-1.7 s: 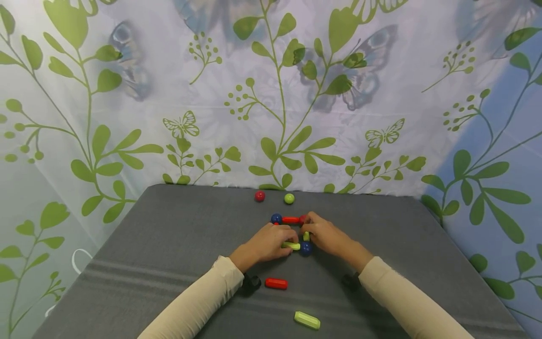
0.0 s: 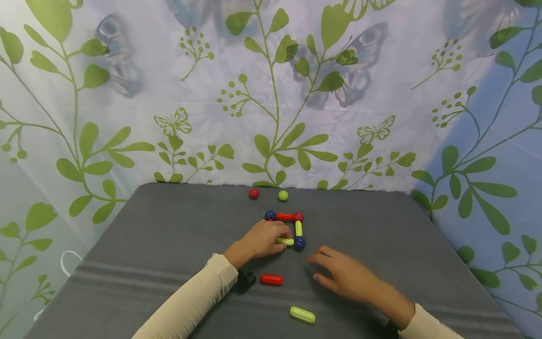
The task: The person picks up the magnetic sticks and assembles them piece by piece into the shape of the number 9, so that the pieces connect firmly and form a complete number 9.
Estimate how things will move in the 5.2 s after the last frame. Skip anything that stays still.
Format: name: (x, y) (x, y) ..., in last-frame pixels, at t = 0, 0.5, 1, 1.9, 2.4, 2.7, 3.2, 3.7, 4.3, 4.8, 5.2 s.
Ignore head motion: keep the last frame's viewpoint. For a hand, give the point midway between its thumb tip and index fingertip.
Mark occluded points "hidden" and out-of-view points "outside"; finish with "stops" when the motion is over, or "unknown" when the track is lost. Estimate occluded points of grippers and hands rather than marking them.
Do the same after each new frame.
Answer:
light green magnetic stick: (302, 315) (303, 315) (302, 315) (305, 283) (302, 269) (303, 258) stops
right hand: (313, 273) (305, 329) (303, 328) (309, 290) (305, 270) (307, 259) (306, 257) (305, 257) (304, 257) (306, 223) (292, 200)

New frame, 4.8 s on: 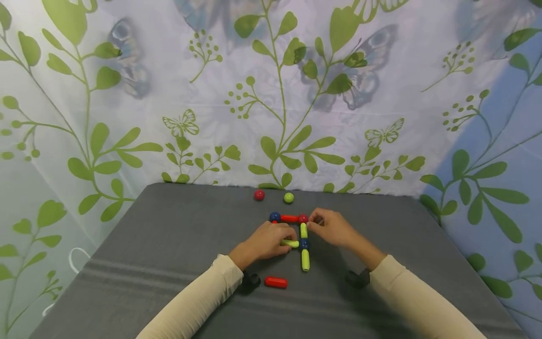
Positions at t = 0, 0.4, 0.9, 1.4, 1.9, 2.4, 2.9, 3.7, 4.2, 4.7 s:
light green magnetic ball: (289, 198) (289, 198) (291, 199) (312, 206) (331, 247) (312, 285) (303, 283) stops
left hand: (297, 246) (297, 246) (297, 246) (296, 247) (296, 247) (297, 247) (296, 247) (296, 247) (295, 259) (282, 284)
right hand: (312, 226) (298, 203) (292, 201) (314, 210) (331, 253) (313, 293) (305, 291) stops

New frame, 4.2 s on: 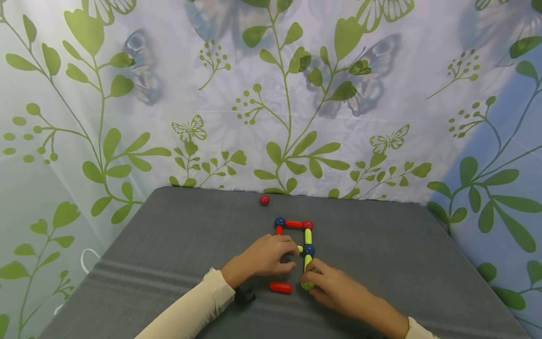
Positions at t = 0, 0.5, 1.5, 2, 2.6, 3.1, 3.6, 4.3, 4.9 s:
red magnetic stick: (280, 287) (281, 287) (289, 277) stops
red magnetic ball: (264, 201) (264, 201) (264, 201) (264, 201) (264, 201) (265, 200) (262, 203) (263, 258) (270, 272)
left hand: (300, 263) (287, 288) (294, 281) (294, 282) (267, 209) (271, 197) (269, 207) (271, 262) (279, 277)

